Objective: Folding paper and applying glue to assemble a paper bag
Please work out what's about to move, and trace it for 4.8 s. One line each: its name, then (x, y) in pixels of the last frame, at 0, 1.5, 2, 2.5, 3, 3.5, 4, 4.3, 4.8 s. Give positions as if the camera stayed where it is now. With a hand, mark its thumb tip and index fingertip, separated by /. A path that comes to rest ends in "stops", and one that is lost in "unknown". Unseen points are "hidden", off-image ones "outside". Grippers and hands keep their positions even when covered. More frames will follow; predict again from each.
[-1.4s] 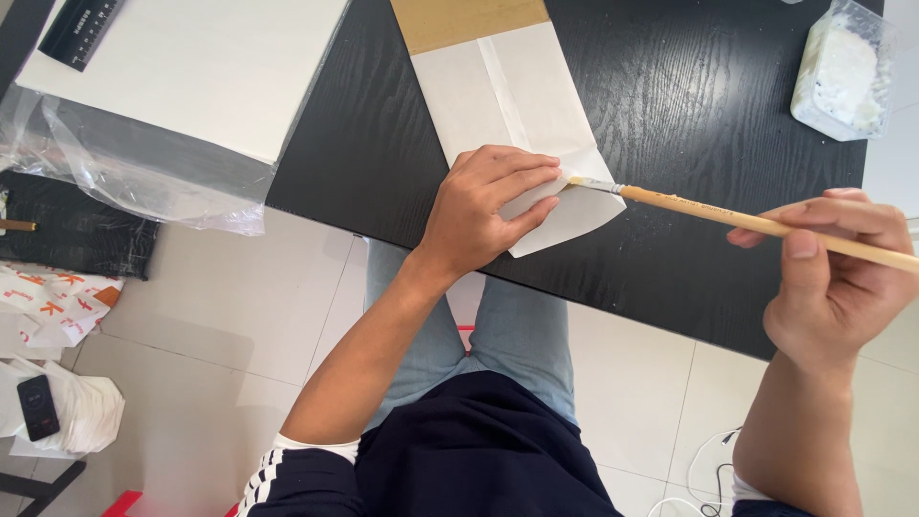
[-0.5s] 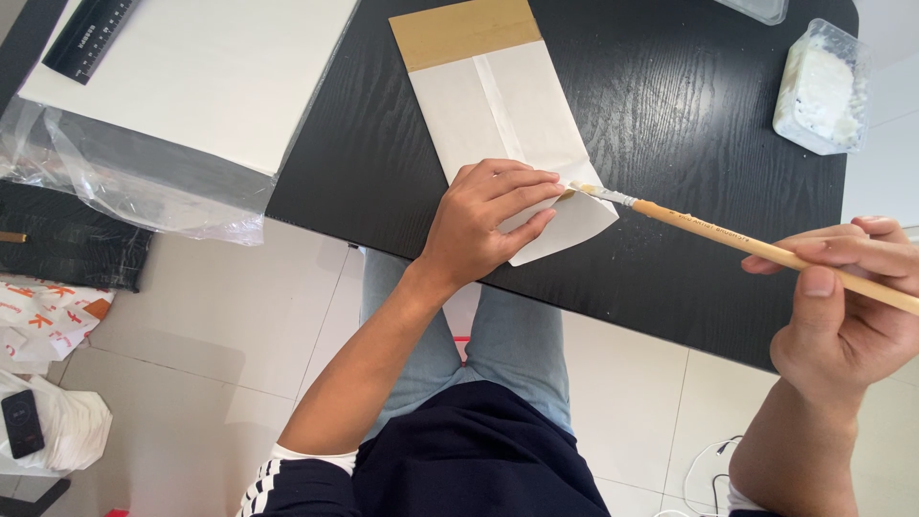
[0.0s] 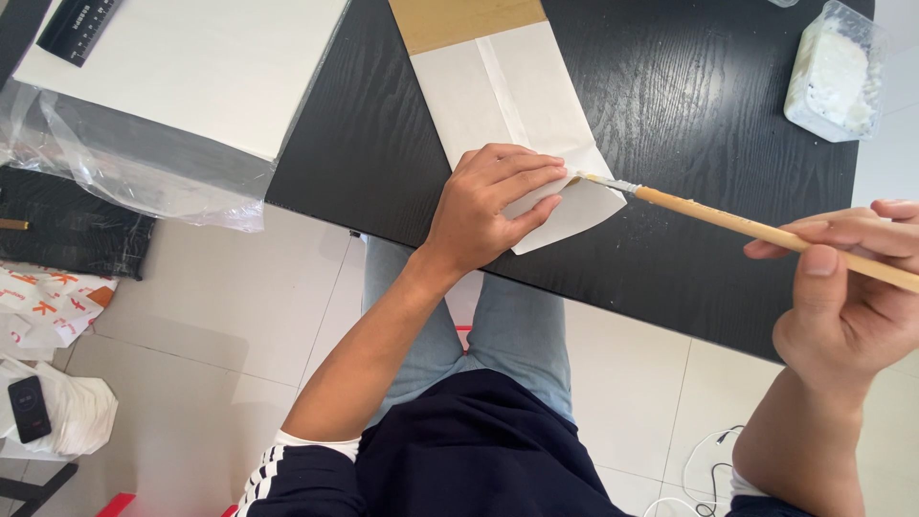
wooden glue brush: (754, 230) hidden (883, 140) (848, 129) (839, 126) stops
left hand: (557, 192)/(563, 172) (559, 200)/(583, 152) (561, 195)/(578, 152) (560, 194)/(562, 188) (559, 193)/(557, 197) (556, 192)/(555, 195) (554, 191)/(551, 195) (548, 189)/(544, 195) (476, 256)/(465, 214)

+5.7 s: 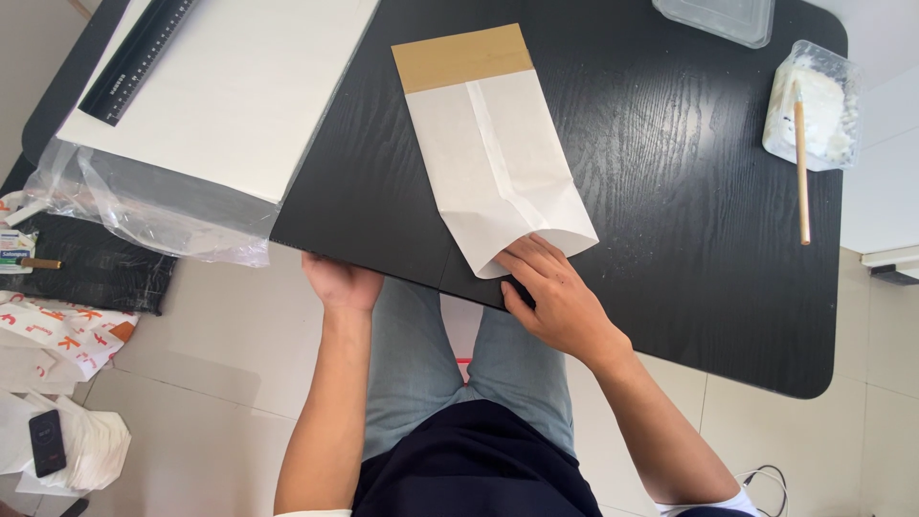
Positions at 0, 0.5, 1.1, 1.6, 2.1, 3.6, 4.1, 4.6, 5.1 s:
left hand: (288, 228)/(310, 203) (255, 230)/(273, 189) (304, 246)/(316, 235) (367, 289)/(386, 316) (437, 219)/(440, 239) (449, 273)/(465, 247) (440, 337)/(465, 290) (412, 310)/(437, 283) (378, 314)/(417, 274)
right hand: (500, 282)/(493, 256) (500, 283)/(493, 258) (499, 282)/(493, 258) (498, 287)/(493, 261) (521, 278)/(515, 264) (521, 279)/(523, 283) stops

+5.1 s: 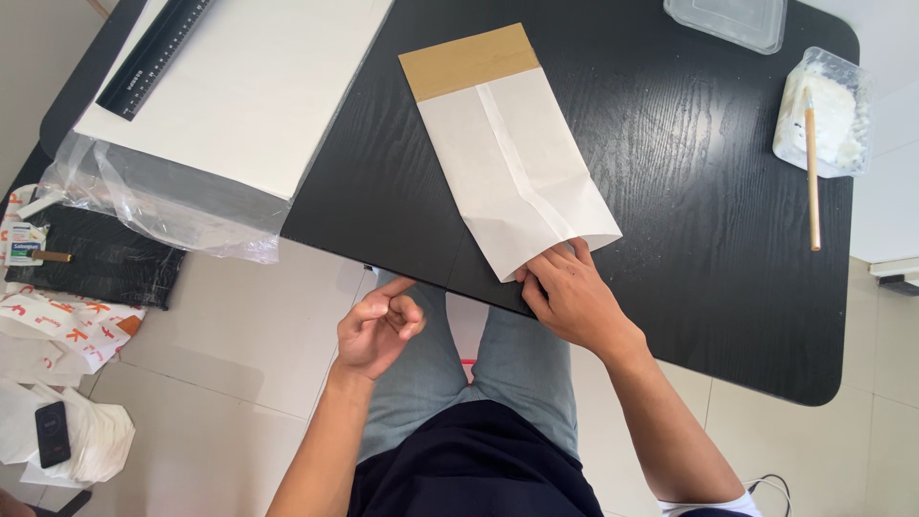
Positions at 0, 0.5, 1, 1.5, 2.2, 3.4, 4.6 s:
left hand: (384, 311)/(424, 273) (430, 343)/(426, 334) (455, 155)/(455, 180) (470, 176)/(480, 169) (530, 177)/(551, 159) (455, 199)/(469, 175) (462, 198)/(469, 175)
right hand: (528, 277)/(530, 284) (526, 276)/(529, 281) (519, 269)/(529, 264) (537, 239)/(517, 222) (527, 264)/(528, 270) (520, 260)/(528, 266) (530, 236)/(525, 242)

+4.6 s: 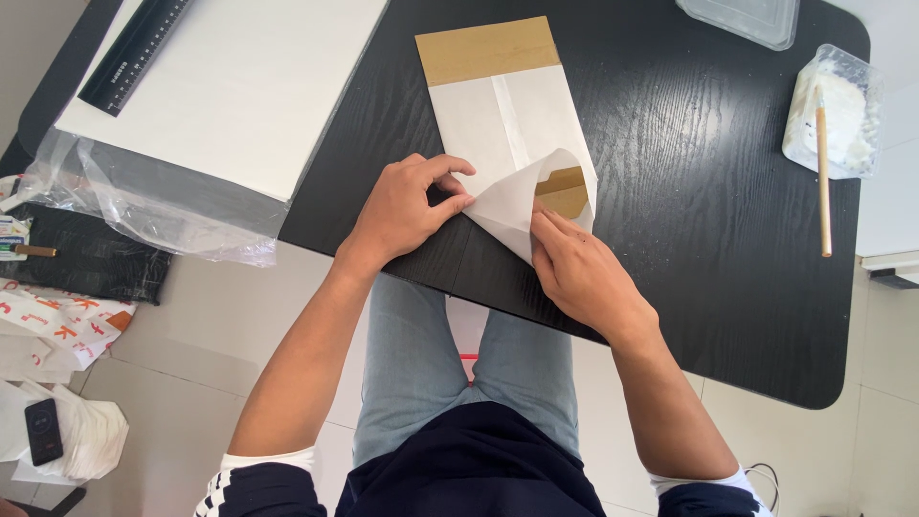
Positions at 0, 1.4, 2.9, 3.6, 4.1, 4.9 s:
left hand: (468, 201)/(475, 177) (463, 182)/(456, 168) (464, 179)/(456, 178) stops
right hand: (539, 242)/(534, 248) (613, 221)/(589, 185) (583, 283)/(537, 273) (455, 263)/(458, 221) (446, 285)/(464, 225) (493, 322)/(516, 258)

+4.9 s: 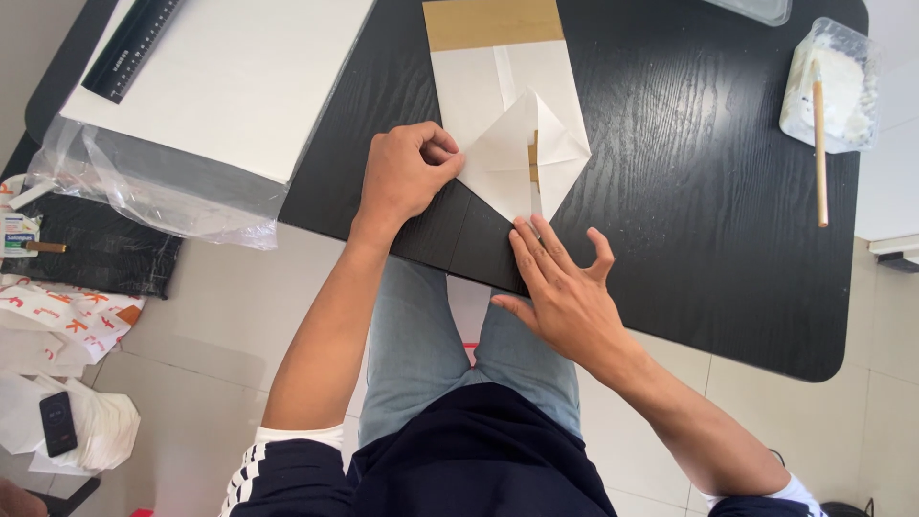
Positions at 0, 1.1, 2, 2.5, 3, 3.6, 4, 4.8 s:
left hand: (462, 157)/(454, 154) (461, 149)/(456, 157) (461, 141)/(451, 156) (463, 182)/(462, 176) (470, 205)/(473, 181) (491, 234)/(489, 193) (505, 255)/(504, 206) (522, 276)/(515, 219)
right hand: (490, 297)/(511, 233) (588, 216)/(580, 181) (609, 168)/(576, 139) (608, 172)/(573, 141) stops

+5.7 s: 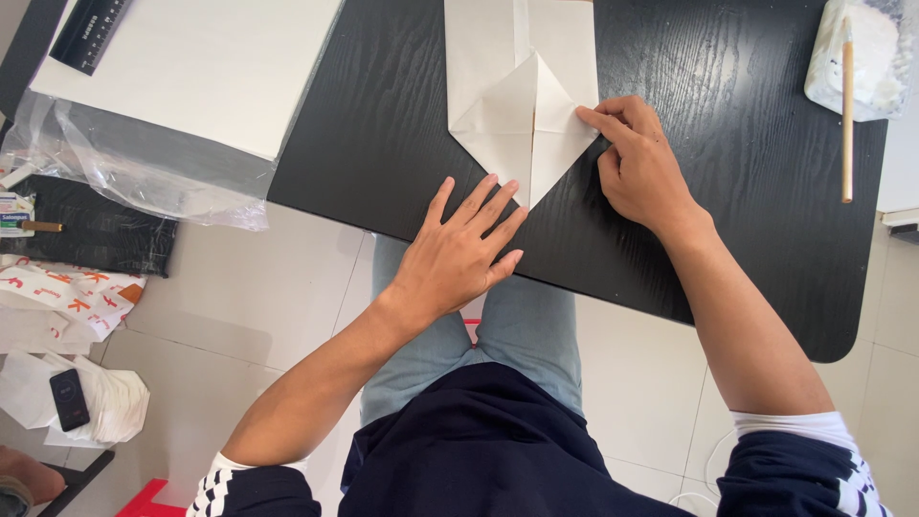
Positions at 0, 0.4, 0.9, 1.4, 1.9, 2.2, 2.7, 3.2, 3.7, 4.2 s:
white paper bag with brown cardboard insert: (521, 73) (523, 72) (523, 73) (520, 74) (519, 75) (520, 77) (519, 77) (519, 77) (518, 94) (517, 98)
left hand: (523, 254)/(524, 211) (479, 124)/(488, 106) (476, 97)/(471, 108) (475, 102)/(466, 116) (475, 102)/(470, 116) (475, 102)/(470, 116) (479, 101)/(471, 105) (478, 102)/(471, 112) (476, 123)/(468, 131) (478, 125)/(475, 117)
right hand: (620, 150)/(582, 112) (620, 150)/(584, 111) (617, 154)/(588, 119) (609, 198)/(569, 166) (591, 219)/(539, 211) (594, 223)/(536, 217) (610, 178)/(580, 150) (617, 156)/(592, 119) (613, 156)/(588, 141) (595, 153)/(589, 144)

